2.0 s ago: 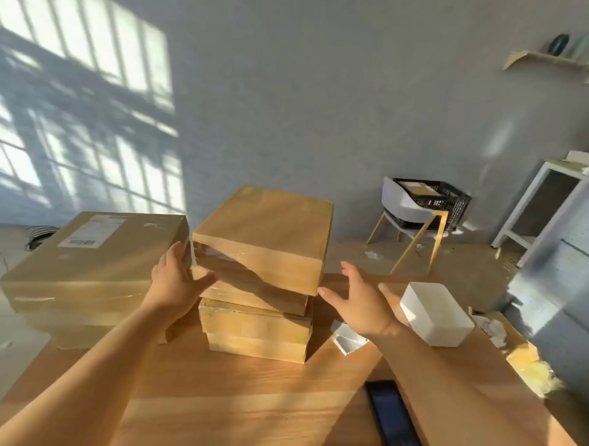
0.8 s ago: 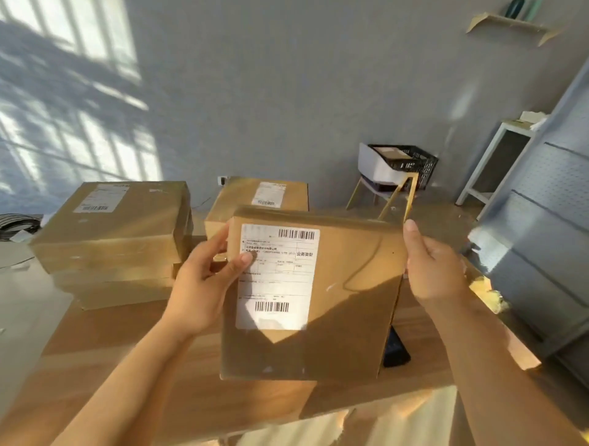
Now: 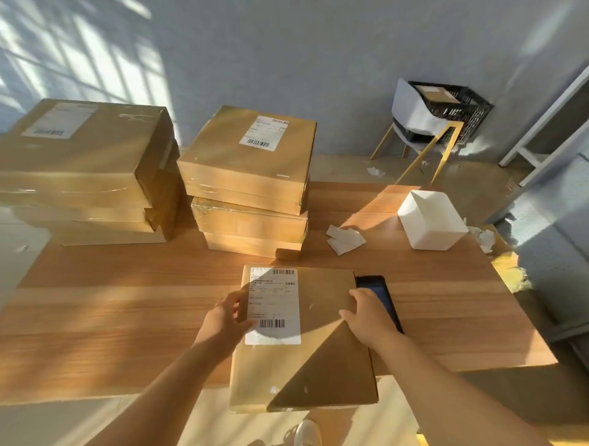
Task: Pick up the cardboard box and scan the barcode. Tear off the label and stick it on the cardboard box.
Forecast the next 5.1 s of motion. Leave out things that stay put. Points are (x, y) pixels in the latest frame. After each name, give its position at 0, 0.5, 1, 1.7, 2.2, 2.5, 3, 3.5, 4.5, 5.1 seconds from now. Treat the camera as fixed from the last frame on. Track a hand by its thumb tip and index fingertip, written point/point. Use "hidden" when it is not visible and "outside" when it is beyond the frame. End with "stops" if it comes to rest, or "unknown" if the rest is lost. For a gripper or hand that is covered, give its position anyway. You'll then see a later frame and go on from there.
cardboard box with corner shipping label: (302, 336) (305, 319) stops
black handheld barcode scanner: (379, 299) (378, 306) (383, 305) (391, 275) (348, 317) (343, 325) (352, 331) (377, 315) (438, 320) (433, 316)
left hand: (256, 324)/(250, 294) (286, 304)/(280, 286) (305, 307)/(294, 291) (277, 322)/(268, 299) (262, 343)/(248, 300) (261, 343)/(247, 300) (262, 342)/(249, 301) (270, 324)/(259, 298) (324, 283)/(320, 273) (325, 273)/(324, 270)
right hand: (339, 307)/(351, 285) (378, 299)/(386, 288) (373, 323)/(392, 291) (369, 284)/(391, 260) (357, 345)/(356, 307) (351, 352)/(349, 313) (361, 361)/(358, 319) (368, 338)/(381, 304) (404, 300)/(434, 285) (352, 235)/(364, 237)

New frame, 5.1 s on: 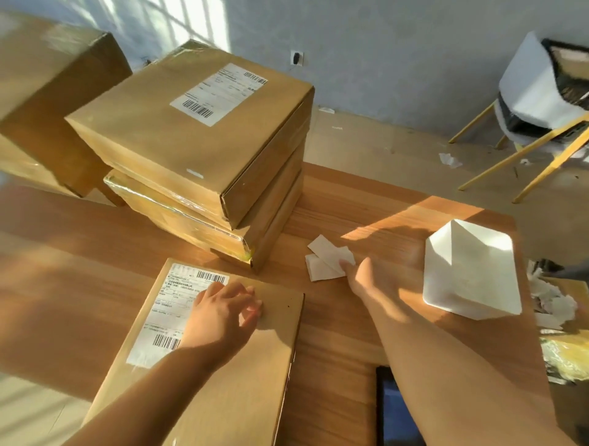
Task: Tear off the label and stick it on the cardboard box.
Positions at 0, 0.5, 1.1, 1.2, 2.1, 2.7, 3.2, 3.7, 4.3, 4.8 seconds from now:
white sticker label: (329, 255) (337, 263) (275, 328) (253, 339) (165, 332) (162, 335) (149, 367) (259, 353) (419, 366) (529, 365)
label backing paper: hidden hidden hidden hidden hidden hidden hidden (207, 338) (314, 335) hidden
left hand: (259, 313)/(258, 309) (258, 315)/(257, 308) (241, 324)/(245, 318) (230, 338)/(234, 339) (147, 353)/(139, 366) (149, 355)/(140, 369) (149, 367)/(160, 370) (177, 325)/(174, 336) (317, 311)/(312, 306) (488, 266)/(492, 266)
right hand: (342, 257)/(363, 261) (367, 267)/(367, 264) (299, 303)/(292, 304) (279, 309)/(275, 306) (188, 342)/(183, 328) (186, 347)/(181, 333) (170, 357)/(165, 350) (300, 350)/(290, 350) (452, 382)/(448, 382) (551, 375)/(557, 375)

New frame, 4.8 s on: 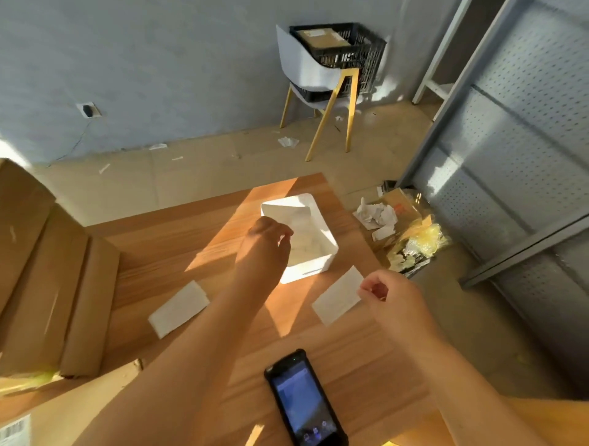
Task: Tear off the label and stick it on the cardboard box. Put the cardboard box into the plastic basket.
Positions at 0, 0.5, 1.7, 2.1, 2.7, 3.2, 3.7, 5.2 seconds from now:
cardboard box with corner shipping label: (64, 409) (64, 409) (64, 409) (64, 409) (64, 409) (64, 409) outside hidden
white sticker label: (338, 295) (345, 301) outside outside outside outside outside hidden
left hand: (284, 234)/(289, 231) (309, 257)/(308, 250) outside outside outside outside outside unknown
right hand: (358, 290)/(358, 288) (363, 294)/(365, 284) outside outside outside outside outside/(166, 423) unknown

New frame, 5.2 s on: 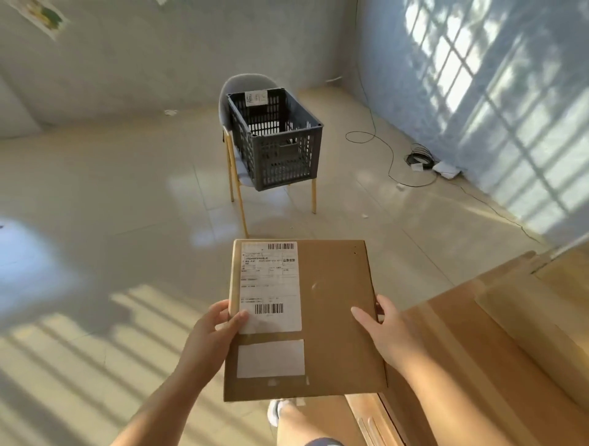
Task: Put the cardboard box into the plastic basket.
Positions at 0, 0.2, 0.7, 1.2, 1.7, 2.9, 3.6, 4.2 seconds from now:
cardboard box with corner shipping label: (304, 317) (291, 253) (263, 164) (253, 95) (260, 51) (258, 107) stops
white sticker label: (271, 359) (264, 288) (246, 194) (238, 123) (249, 77) hidden (253, 132) (253, 132)
left hand: (243, 311)/(244, 303) (243, 245)/(237, 241) (225, 160)/(222, 159) (222, 92)/(216, 86) (228, 40)/(235, 56) (243, 104)/(240, 104) (248, 93)/(245, 95) (284, 101)/(285, 104)
right hand: (354, 304)/(362, 294) (331, 240)/(343, 237) (292, 151)/(298, 153) (277, 92)/(287, 89) (288, 38)/(286, 51) (278, 104)/(275, 99) (278, 89)/(281, 92) (308, 111)/(316, 116)

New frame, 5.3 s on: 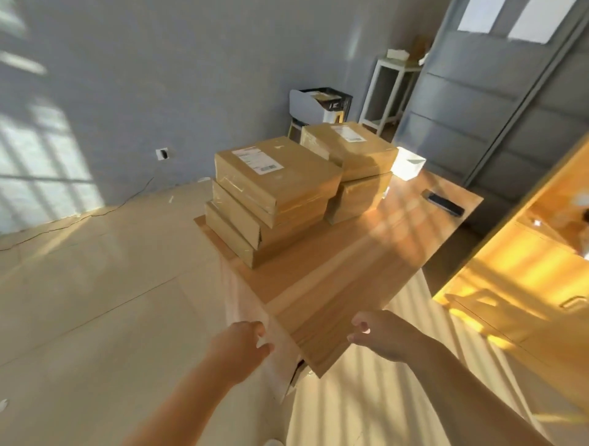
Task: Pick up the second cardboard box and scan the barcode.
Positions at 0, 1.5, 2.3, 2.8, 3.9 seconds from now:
cardboard box with central shipping label: (350, 147) (350, 147) (372, 135) (436, 179) (420, 216)
left hand: (274, 341)/(267, 332) (375, 157)/(373, 156) (372, 153)/(352, 140) (438, 200)/(428, 199) (421, 214)/(412, 214)
right hand: (347, 333)/(352, 322) (408, 169)/(406, 167) (403, 150)/(400, 147) (464, 181)/(454, 178) (446, 204)/(441, 204)

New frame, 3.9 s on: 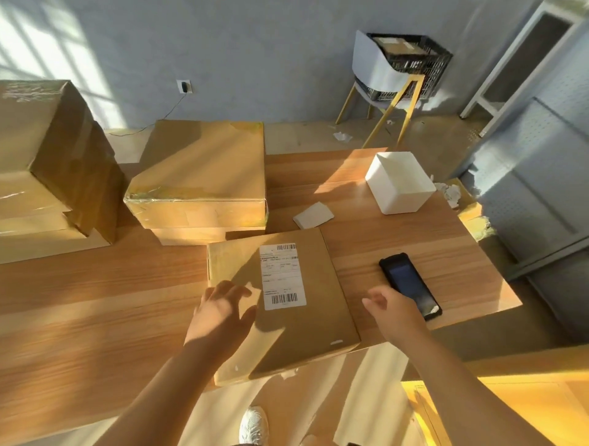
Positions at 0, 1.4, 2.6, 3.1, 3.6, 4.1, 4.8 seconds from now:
black handheld barcode scanner: (410, 286) (396, 263) (359, 308) (368, 310) (366, 313) (391, 293) (405, 285)
left hand: (256, 303)/(250, 291) (301, 283)/(294, 270) (257, 303)/(247, 276) (254, 299)/(247, 277) (254, 299)/(247, 278) (268, 289)/(259, 274) (301, 261)/(294, 245)
right hand: (363, 298)/(366, 290) (374, 279)/(398, 250) (370, 339)/(361, 291) (384, 342)/(364, 288) (385, 345)/(364, 291) (381, 321)/(392, 281) (385, 298)/(416, 278)

